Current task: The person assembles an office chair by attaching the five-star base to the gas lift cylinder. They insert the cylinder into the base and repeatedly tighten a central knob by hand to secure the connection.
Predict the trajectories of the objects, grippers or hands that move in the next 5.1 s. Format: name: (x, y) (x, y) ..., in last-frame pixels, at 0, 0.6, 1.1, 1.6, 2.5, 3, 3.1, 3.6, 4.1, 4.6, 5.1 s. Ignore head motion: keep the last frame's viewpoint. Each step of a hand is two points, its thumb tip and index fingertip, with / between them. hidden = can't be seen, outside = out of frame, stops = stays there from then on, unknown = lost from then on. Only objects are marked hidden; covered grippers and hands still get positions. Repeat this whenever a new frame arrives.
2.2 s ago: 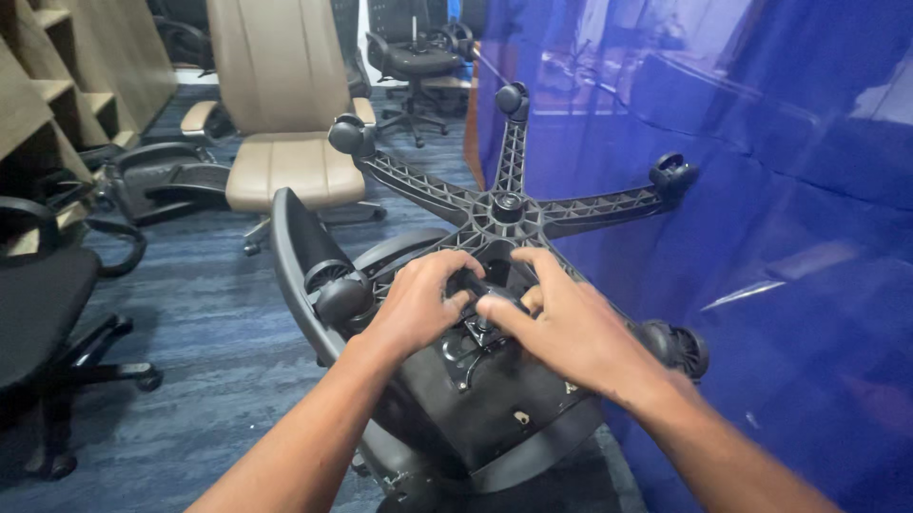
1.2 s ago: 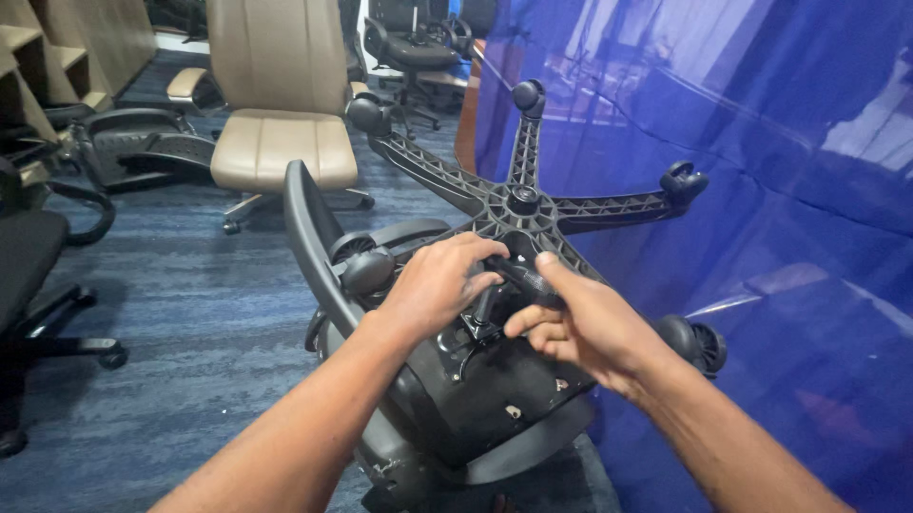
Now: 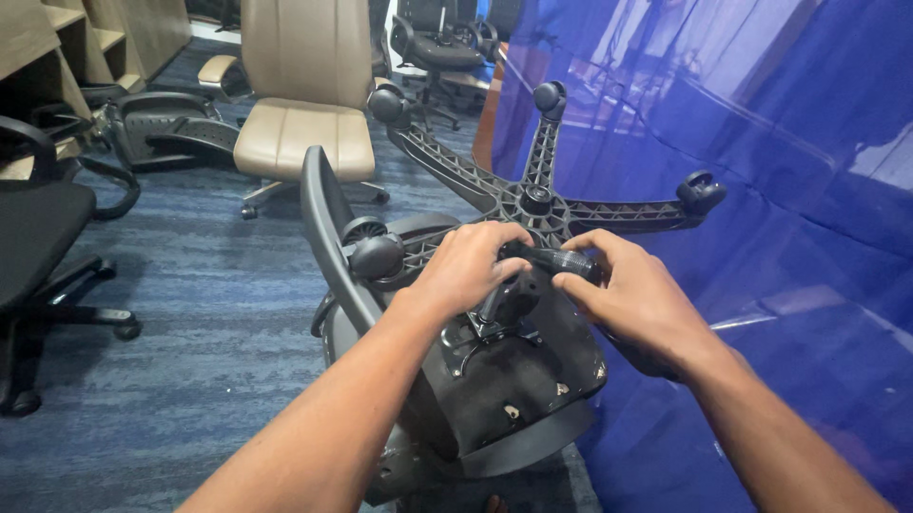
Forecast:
black cylindrical hand tool: (556, 261) (558, 260) (535, 252) (548, 248) (560, 215) (553, 211) (555, 212) (548, 217) (541, 227) (530, 226) (533, 222)
left hand: (529, 271)/(528, 240) (536, 272)/(534, 241) (523, 268)/(519, 235) (521, 258)/(514, 226) (538, 233)/(528, 215) (529, 230)/(512, 205) (531, 232)/(516, 206) (517, 240)/(517, 208) (518, 242)/(516, 214) (512, 243)/(499, 220) (513, 241)/(505, 213)
right hand: (566, 287)/(577, 263) (566, 277)/(572, 264) (548, 254)/(554, 266) (548, 265)/(568, 252) (579, 232)/(570, 210) (577, 225)/(569, 193) (577, 226)/(568, 197) (568, 225)/(568, 210) (557, 230)/(556, 231) stops

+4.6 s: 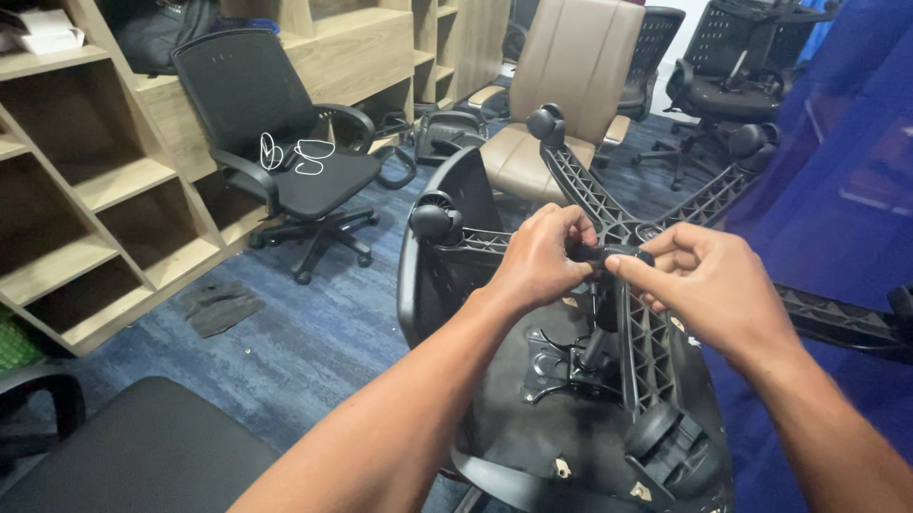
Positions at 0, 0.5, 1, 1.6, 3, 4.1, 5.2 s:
black cylindrical hand tool: (609, 256) (612, 253) (638, 227) (637, 238) (619, 241) (637, 248) (626, 260)
left hand: (590, 269)/(584, 242) (591, 267)/(587, 235) (611, 254)/(603, 221) (607, 259)/(609, 230) (594, 255)/(596, 229) (603, 266)/(604, 236) (594, 268)/(594, 243)
right hand: (618, 267)/(635, 269) (621, 261)/(635, 264) (648, 232)/(666, 219) (642, 241)/(658, 240) (641, 232)/(632, 234) (647, 271)/(663, 245) (643, 286)/(657, 267)

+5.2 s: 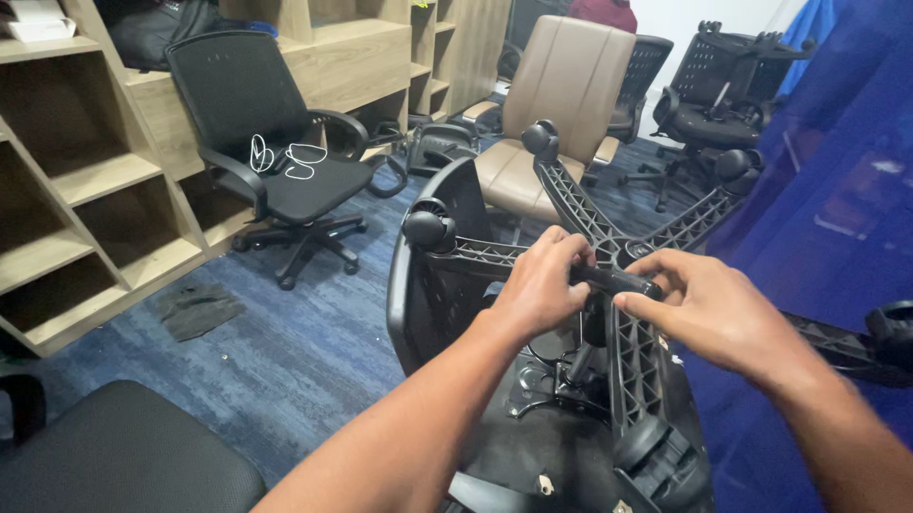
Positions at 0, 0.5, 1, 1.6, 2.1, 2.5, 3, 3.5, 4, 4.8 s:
left hand: (585, 287)/(586, 263) (587, 289)/(590, 263) (586, 288)/(586, 265) (586, 295)/(584, 256) (591, 302)/(593, 263) (599, 299)/(598, 271) (600, 300)/(597, 268) (598, 295)/(597, 270) (597, 293)/(605, 260) (606, 296)/(599, 264)
right hand: (632, 307)/(646, 289) (628, 310)/(651, 294) (621, 307)/(632, 296) (623, 287)/(620, 313) (626, 301)/(625, 312) (626, 317)/(648, 293) (632, 322)/(646, 290) (629, 311)/(646, 296) (642, 295)/(639, 307) (645, 288)/(644, 305)

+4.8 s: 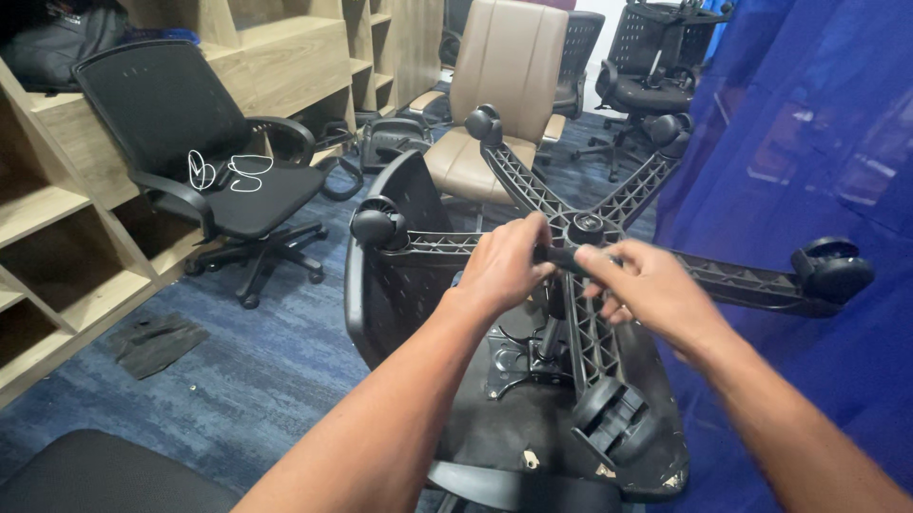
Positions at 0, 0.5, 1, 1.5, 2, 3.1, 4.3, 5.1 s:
black cylindrical hand tool: (569, 259) (577, 265) (575, 266) (569, 258) (580, 245) stops
right hand: (586, 256)/(589, 272) (602, 249)/(587, 289) (592, 250)/(578, 290) (587, 249)/(580, 276) (590, 254)/(589, 250) (597, 251)/(590, 247) (594, 253)/(590, 248) (599, 225)/(596, 255)

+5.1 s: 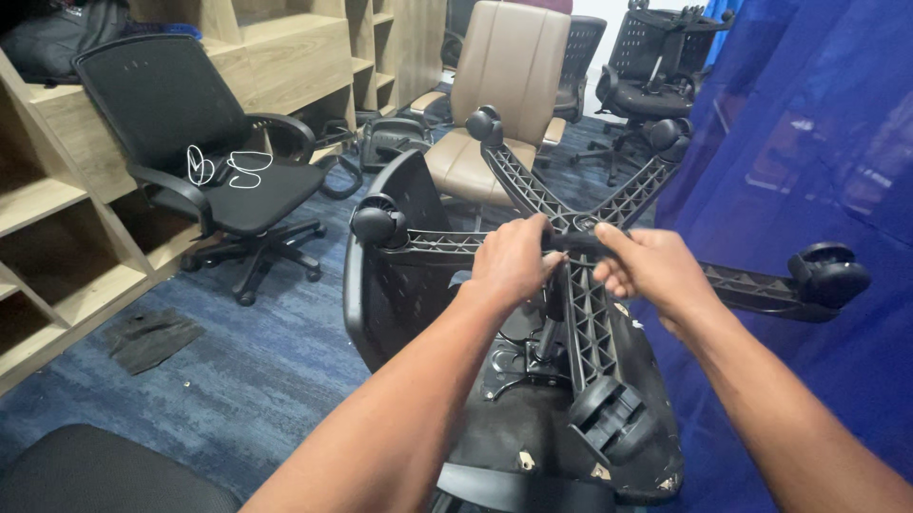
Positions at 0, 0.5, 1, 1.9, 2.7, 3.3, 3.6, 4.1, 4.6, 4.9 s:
black cylindrical hand tool: (581, 244) (592, 259) (585, 255) (589, 248) (592, 246) (595, 243) (593, 241) (587, 244) stops
right hand: (599, 227)/(595, 257) (594, 272)/(599, 247) (610, 249)/(601, 259) (606, 258)/(606, 244) (606, 258)/(605, 240) (611, 252)/(612, 239) (602, 256)/(606, 232) (600, 259)/(603, 234) (604, 269)/(597, 239) (601, 269)/(600, 239)

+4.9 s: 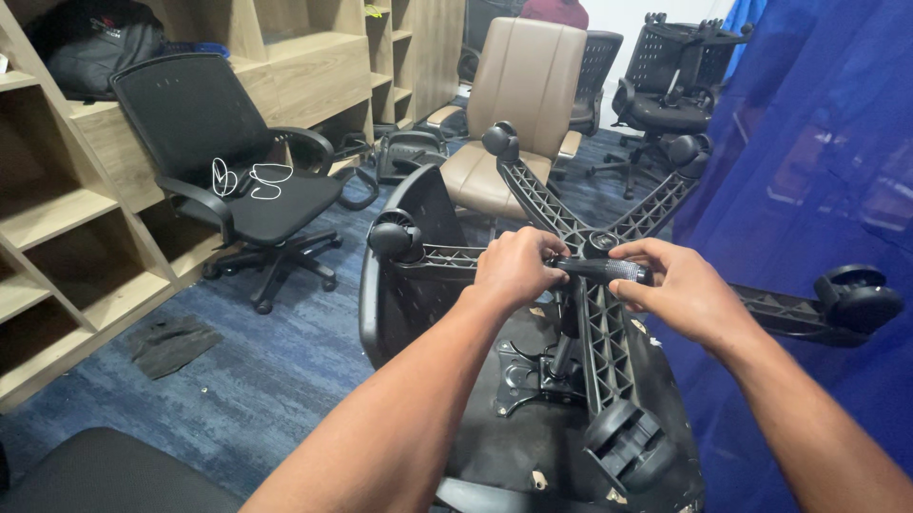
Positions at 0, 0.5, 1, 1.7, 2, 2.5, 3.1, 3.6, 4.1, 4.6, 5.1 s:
black cylindrical hand tool: (601, 268) (597, 274) (592, 270) (599, 281) (604, 259) (599, 271) (596, 266) (590, 248) (572, 251) (570, 264) (568, 258)
left hand: (563, 282)/(563, 255) (563, 286)/(561, 262) (571, 286)/(562, 261) (572, 289)/(560, 256) (575, 275)/(557, 249) (575, 284)/(561, 257) (566, 282)/(555, 253) (559, 261)/(565, 240) (554, 266)/(550, 247) (544, 274)/(547, 249) (553, 276)/(546, 248)
right hand: (612, 289)/(612, 258) (609, 282)/(607, 272) (607, 260)/(611, 273) (619, 286)/(617, 306) (624, 278)/(621, 255) (624, 268)/(620, 297) (602, 272)/(621, 270) (587, 261)/(597, 238) (564, 255)/(590, 251) (555, 276)/(592, 267) (554, 265)/(585, 263)

